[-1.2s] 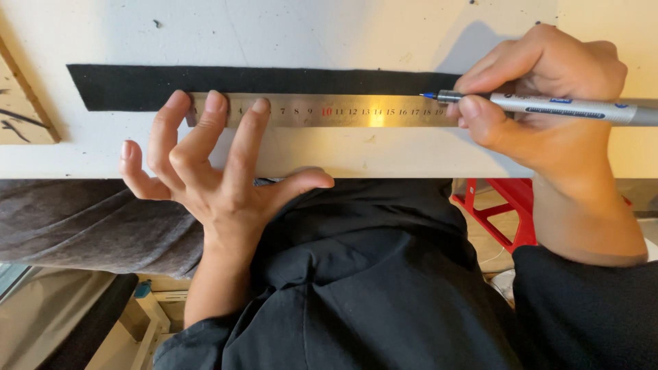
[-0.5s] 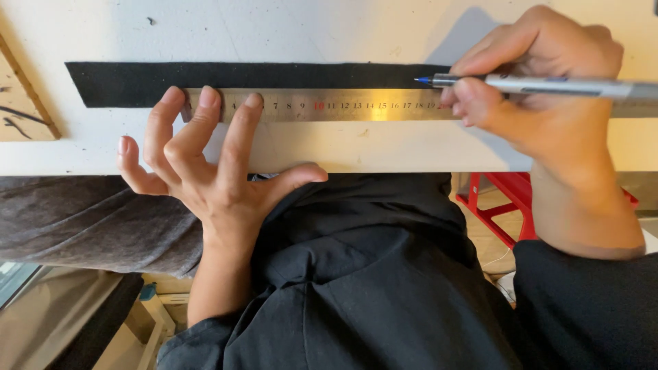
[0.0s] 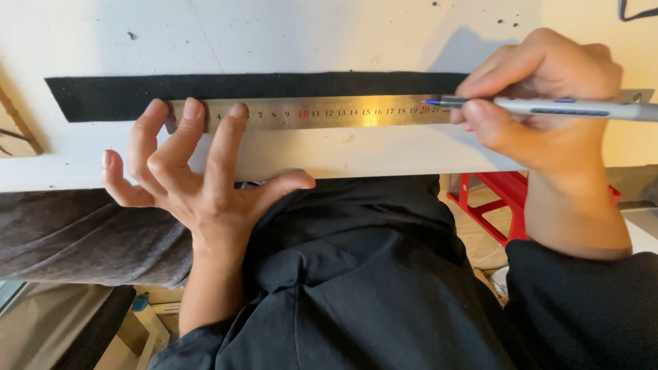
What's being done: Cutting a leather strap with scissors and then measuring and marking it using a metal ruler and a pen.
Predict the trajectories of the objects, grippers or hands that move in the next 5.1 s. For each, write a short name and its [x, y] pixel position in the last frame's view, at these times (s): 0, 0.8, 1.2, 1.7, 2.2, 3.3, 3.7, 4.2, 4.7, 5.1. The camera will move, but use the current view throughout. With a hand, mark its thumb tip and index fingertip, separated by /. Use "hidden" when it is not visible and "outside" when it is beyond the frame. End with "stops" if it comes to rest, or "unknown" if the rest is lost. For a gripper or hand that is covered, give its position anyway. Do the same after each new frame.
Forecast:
silver pen with blue tip: [553, 107] [541, 110] [542, 102] [542, 105] [569, 105] [568, 101] [599, 104] [590, 108] [590, 107] [614, 99]
left hand: [317, 183]/[235, 109] [316, 183]/[235, 108] [314, 184]/[233, 107] [316, 184]/[233, 109] [320, 183]/[235, 109] [317, 184]/[232, 110] [385, 205]/[329, 140] [435, 185]/[433, 138] [439, 177]/[433, 138] [440, 175]/[435, 139]
right hand: [464, 101]/[479, 86] [452, 100]/[469, 86] [452, 97]/[468, 83] [453, 95]/[468, 83] [477, 97]/[492, 84] [473, 96]/[493, 85] [505, 96]/[523, 85] [498, 97]/[516, 90] [497, 95]/[517, 88] [511, 96]/[529, 84]

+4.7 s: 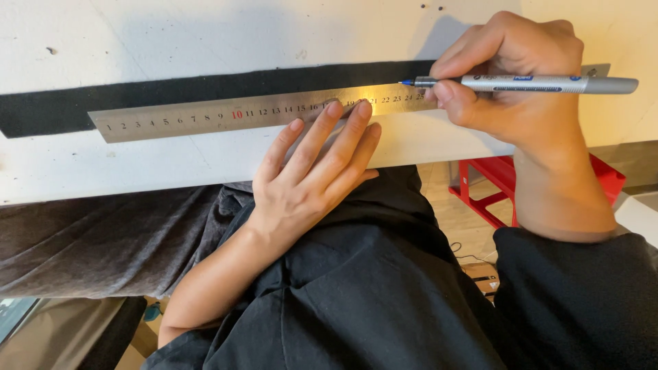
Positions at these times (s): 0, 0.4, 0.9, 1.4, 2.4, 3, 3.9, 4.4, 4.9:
silver pen with blue tip: [519, 84] [542, 74] [545, 85] [543, 84] [506, 101] [588, 55] [527, 90] [462, 10] outside
metal ruler: [349, 103] [349, 103] [349, 103] [349, 103] [347, 103] outside outside outside outside
black leather strap: [234, 86] [234, 86] [234, 86] [234, 86] [234, 86] [234, 86] [235, 61] [235, 79] [237, 82]
left hand: [383, 168]/[374, 129] [381, 166]/[375, 130] [375, 151]/[373, 132] [379, 167]/[373, 130] [374, 186]/[373, 158] [210, 208]/[143, 136] [58, 75]/outside outside [132, 182]/[122, 171]
right hand: [428, 79]/[449, 71] [443, 80]/[460, 66] [455, 81]/[472, 72] [451, 78]/[472, 72] [448, 118]/[453, 73] [501, 52]/[526, 29] [475, 71]/outside outside outside

